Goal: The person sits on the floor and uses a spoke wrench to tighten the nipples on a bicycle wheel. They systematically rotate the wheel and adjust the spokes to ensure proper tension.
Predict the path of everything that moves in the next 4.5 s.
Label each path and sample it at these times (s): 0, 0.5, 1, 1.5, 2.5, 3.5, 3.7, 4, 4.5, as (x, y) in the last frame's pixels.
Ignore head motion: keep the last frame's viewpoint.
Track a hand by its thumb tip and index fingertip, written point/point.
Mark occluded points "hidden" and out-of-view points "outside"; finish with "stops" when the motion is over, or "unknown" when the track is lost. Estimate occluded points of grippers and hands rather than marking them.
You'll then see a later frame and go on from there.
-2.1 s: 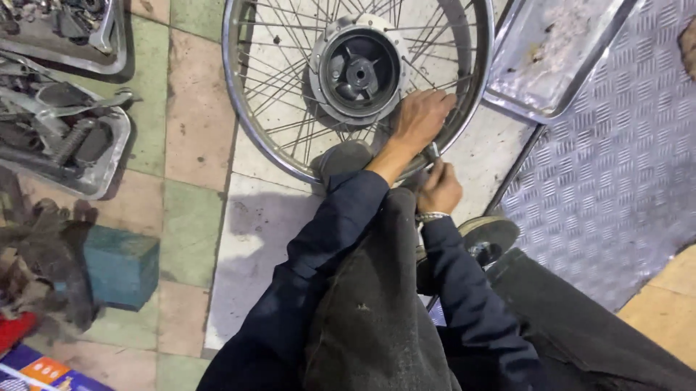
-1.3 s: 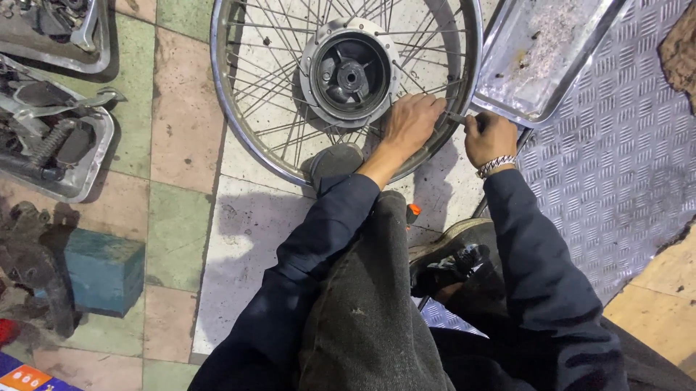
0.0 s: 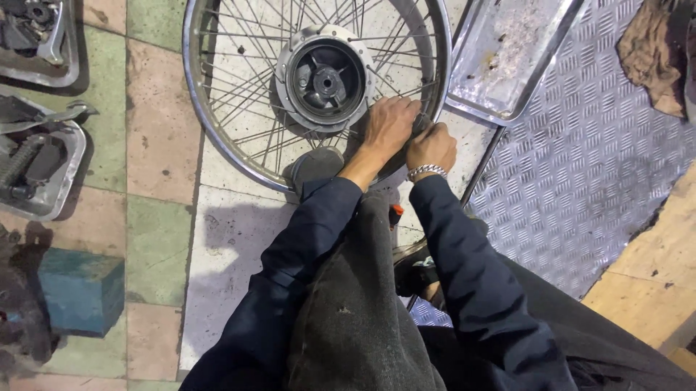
small metal spoke wrench: (422, 125) (433, 133) (414, 144) (415, 141) (442, 118) (437, 112) (437, 112) (450, 116) (440, 131)
left hand: (415, 109)/(417, 108) (443, 121)/(416, 107) (428, 134)/(419, 106) (422, 135)/(423, 107) (423, 108)/(426, 104) (420, 111)/(425, 105) (420, 110)/(424, 102) (446, 107)/(426, 107) (441, 123)/(424, 113)
right hand: (431, 125)/(428, 137) (419, 134)/(419, 143) (410, 149)/(413, 150) (410, 143)/(413, 146) (452, 121)/(453, 124) (445, 112)/(444, 113) (447, 110)/(447, 109) (450, 119)/(453, 125) (431, 134)/(432, 145)

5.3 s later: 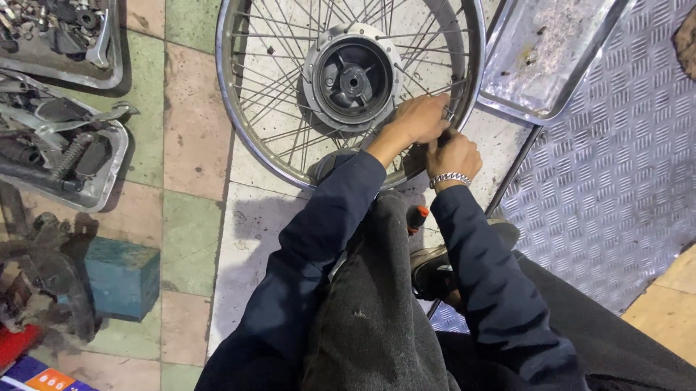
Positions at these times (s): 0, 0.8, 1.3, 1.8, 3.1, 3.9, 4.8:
small metal spoke wrench: (446, 133) (481, 102) (466, 123) (466, 115) hidden hidden hidden
spoked metal wheel with hub: (352, 78) (354, 79) (355, 78) (356, 79) (358, 82) (361, 84) (369, 82)
left hand: (445, 122)/(446, 104) (448, 106)/(447, 106) (429, 134)/(433, 133) (431, 136)/(433, 130) (439, 115)/(443, 131) (452, 124)/(450, 128) (445, 136)/(441, 139)
right hand: (434, 139)/(442, 143) (495, 102)/(494, 100) (479, 123)/(479, 119) (474, 115)/(474, 106) (466, 87)/(474, 101) (464, 125)/(474, 122) (465, 118)/(473, 116)

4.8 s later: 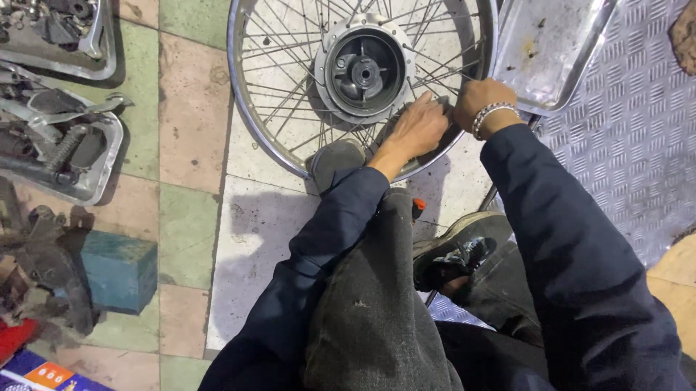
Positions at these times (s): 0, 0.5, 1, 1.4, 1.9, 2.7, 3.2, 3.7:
small metal spoke wrench: hidden hidden (454, 141) (451, 133) (462, 121) (462, 125) (461, 122) (454, 113)
right hand: (460, 108)/(468, 106) (447, 113)/(467, 111) (453, 139)/(457, 150) (437, 147)/(446, 158) (465, 131)/(473, 139) (468, 127)/(474, 137) (466, 126)/(471, 134) (457, 118)/(472, 114)

